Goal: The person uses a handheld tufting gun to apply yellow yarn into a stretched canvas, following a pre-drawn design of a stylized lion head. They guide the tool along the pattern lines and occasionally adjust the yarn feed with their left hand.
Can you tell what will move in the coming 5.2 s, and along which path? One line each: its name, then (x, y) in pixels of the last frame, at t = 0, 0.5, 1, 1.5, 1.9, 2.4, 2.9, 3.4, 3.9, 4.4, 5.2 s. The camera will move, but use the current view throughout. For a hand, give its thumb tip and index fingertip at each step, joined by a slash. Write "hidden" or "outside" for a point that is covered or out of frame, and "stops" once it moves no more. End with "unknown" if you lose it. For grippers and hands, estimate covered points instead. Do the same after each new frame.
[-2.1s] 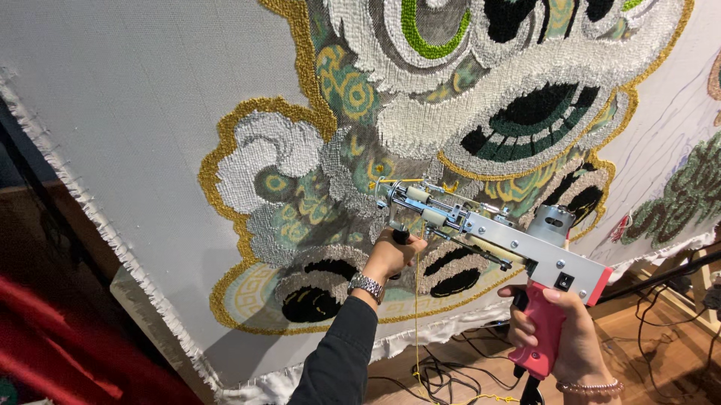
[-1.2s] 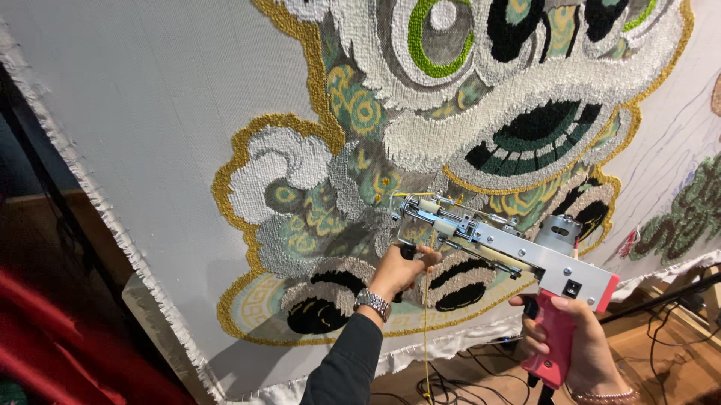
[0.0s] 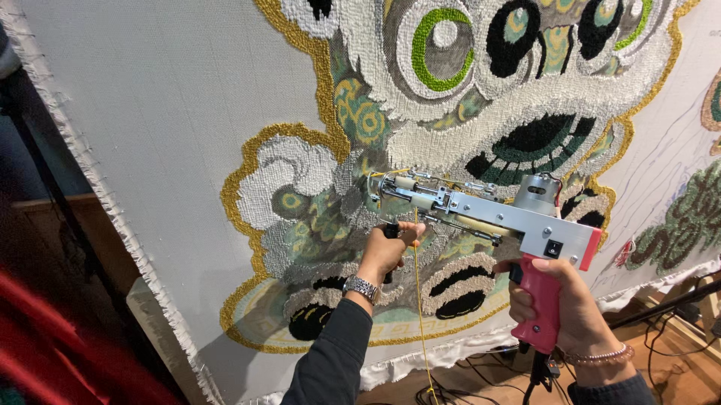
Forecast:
pink and silver tufting gun: (501, 219) (490, 212) (465, 209) (470, 199) (470, 200) (472, 198) (466, 194) (477, 185) (532, 184) (517, 200) (501, 205)
yellow yarn strand: (419, 292) (416, 292) (414, 281) (423, 279) (434, 253) (425, 253) (442, 252) (459, 251) (447, 272) (441, 282) (428, 282)
left hand: (423, 225)/(417, 234) (417, 223)/(413, 225) (408, 209)/(409, 213) (406, 201)/(406, 201) (400, 200)/(397, 206) (399, 196)/(394, 208) (400, 192)/(405, 193) (412, 191)/(409, 191) (443, 201)/(444, 205) (437, 219)/(440, 223) (421, 229)/(423, 234)
right hand: (537, 262)/(498, 268) (524, 256)/(490, 263) (476, 246)/(464, 246) (487, 239)/(473, 246) (483, 242)/(464, 252) (486, 238)/(463, 251) (482, 239)/(471, 246) (502, 228)/(479, 234) (578, 224)/(534, 231) (566, 243)/(524, 251) (542, 241)/(506, 252)

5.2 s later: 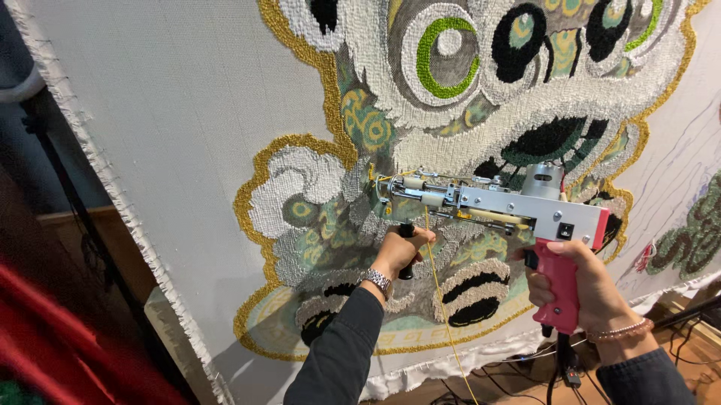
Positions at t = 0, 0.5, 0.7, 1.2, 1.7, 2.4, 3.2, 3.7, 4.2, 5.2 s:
pink and silver tufting gun: (509, 208) (478, 204) (470, 205) (473, 205) (477, 202) (491, 201) (544, 206) (528, 195) (488, 217) (447, 233)
yellow yarn strand: (437, 287) (433, 284) (431, 270) (457, 260) (451, 264) (473, 265) (466, 285) (493, 272) (464, 277) (403, 290)
left hand: (430, 233)/(432, 238) (416, 215)/(415, 220) (410, 212)/(411, 214) (410, 208)/(412, 209) (411, 203)/(412, 202) (427, 206)/(419, 199) (457, 231)/(462, 233) (429, 219)/(434, 222) (399, 233)/(407, 233) (367, 245)/(371, 241)
right hand: (552, 244)/(515, 255) (501, 246)/(479, 252) (490, 247)/(470, 250) (493, 244)/(478, 256) (497, 243)/(481, 253) (518, 244)/(487, 247) (624, 248)/(555, 240) (573, 318)/(586, 323) unknown

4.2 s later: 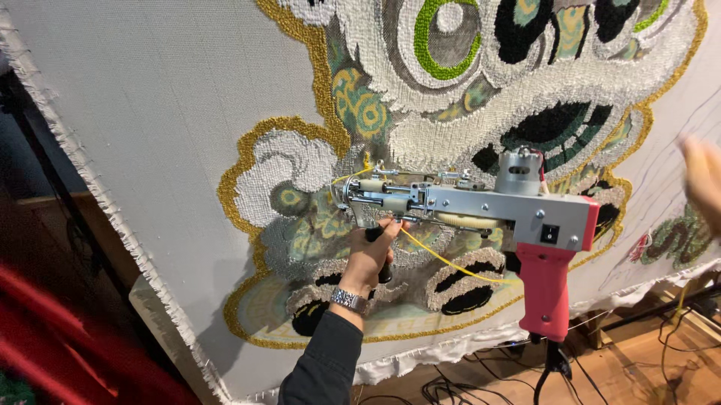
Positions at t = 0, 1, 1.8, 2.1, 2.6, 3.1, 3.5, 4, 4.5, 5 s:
pink and silver tufting gun: (489, 208) (446, 224) (513, 198) (523, 207) (525, 214) (511, 209) (485, 202) (471, 191) (472, 190) (494, 192)
yellow yarn strand: (462, 270) (399, 283) (387, 302) (410, 295) (416, 294) (410, 288) (404, 288) (397, 278) (401, 277) (410, 286)
left hand: (396, 224)/(404, 224) (362, 236)/(367, 232) (412, 227)/(410, 237) (422, 226)/(420, 235) (432, 221)/(427, 232) (424, 216)/(418, 229) (412, 208)/(411, 218) (401, 199)/(397, 208) (399, 195)/(396, 207) (420, 206)/(419, 201)

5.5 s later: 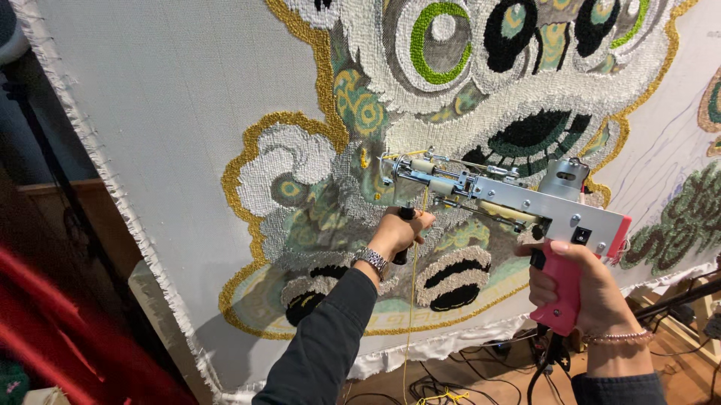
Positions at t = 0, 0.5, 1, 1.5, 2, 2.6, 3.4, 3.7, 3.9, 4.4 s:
pink and silver tufting gun: (524, 202) (507, 205) (496, 202) (463, 198) (458, 197) (458, 195) (465, 193) (462, 193) (465, 195) (486, 198)
yellow yarn strand: (412, 287) (408, 288) (401, 286) (396, 281) (400, 277) (401, 274) (417, 274) (416, 272) (407, 272) (401, 279)
left hand: (434, 216)/(431, 221) (420, 224)/(420, 230) (414, 222)/(413, 228) (401, 201)/(400, 209) (388, 199)/(386, 205) (387, 198)/(380, 206) (391, 196)/(387, 207) (393, 195)/(389, 203) (395, 194)/(390, 204) (422, 201)/(417, 196)
right hand: (555, 245)/(518, 251) (536, 245)/(502, 254) (523, 237)/(494, 249) (476, 237)/(465, 241) (468, 233)/(452, 249) (468, 232)/(448, 248) (476, 230)/(454, 244) (474, 232)/(456, 247) (477, 231)/(459, 247) (510, 240)/(486, 249)

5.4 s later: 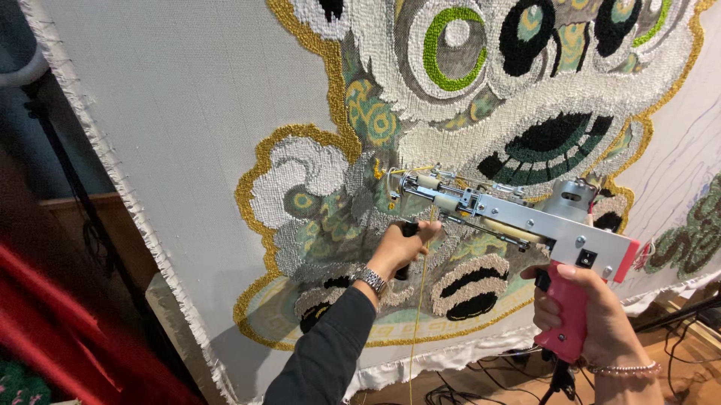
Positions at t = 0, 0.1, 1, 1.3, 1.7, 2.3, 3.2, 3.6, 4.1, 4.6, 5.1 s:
pink and silver tufting gun: (527, 223) (532, 225) (547, 220) (549, 221) (546, 225) (543, 232) (516, 244) (510, 237) stops
yellow yarn strand: (420, 292) (420, 292) (445, 286) (443, 288) (443, 290) (441, 292) (421, 305) (412, 301) stops
left hand: (433, 222)/(431, 231) (424, 216)/(420, 226) (377, 179)/(373, 182) (382, 189)/(375, 188) (383, 189)/(378, 189) (374, 181)/(369, 184) (433, 239)/(430, 233) (425, 241)/(427, 247) (427, 242)/(425, 249) (427, 241)/(425, 241) (426, 240)/(424, 242)
right hand: (565, 268)/(531, 277) (567, 271)/(530, 277) (574, 272)/(529, 272) (575, 274)/(531, 274) (575, 277)/(531, 280) (574, 286)/(531, 286) (552, 292)/(512, 296) (544, 282)/(510, 287) (546, 282)/(506, 289) (544, 280)/(503, 287) (540, 278)/(503, 286)

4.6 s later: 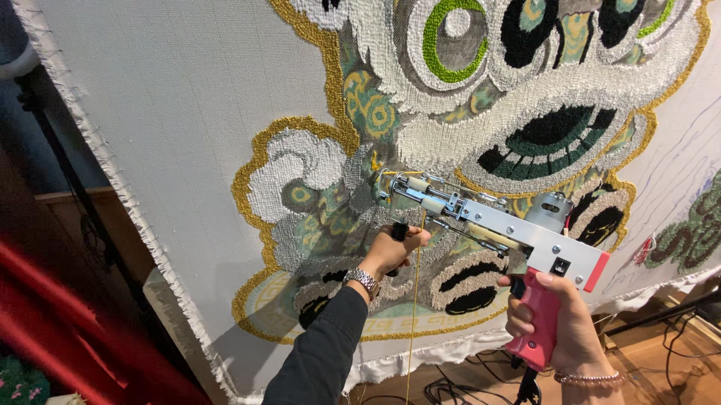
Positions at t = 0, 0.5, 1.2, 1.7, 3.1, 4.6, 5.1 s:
pink and silver tufting gun: (510, 231) (508, 229) (511, 230) (512, 230) (478, 199) stops
yellow yarn strand: (416, 292) (414, 291) (415, 291) (416, 291) (401, 282) (414, 269) (426, 265)
left hand: (427, 235)/(425, 235) (426, 233)/(423, 235) (427, 231)/(425, 234) (427, 230)/(426, 236) (408, 212)/(408, 220) (402, 199)/(406, 203) (405, 195)/(410, 200)
right hand: (544, 274)/(503, 282) (540, 273)/(502, 280) (543, 274)/(506, 282) (544, 274)/(503, 282) (496, 239)/(472, 250) (489, 238)/(466, 253) (489, 238)/(472, 253)

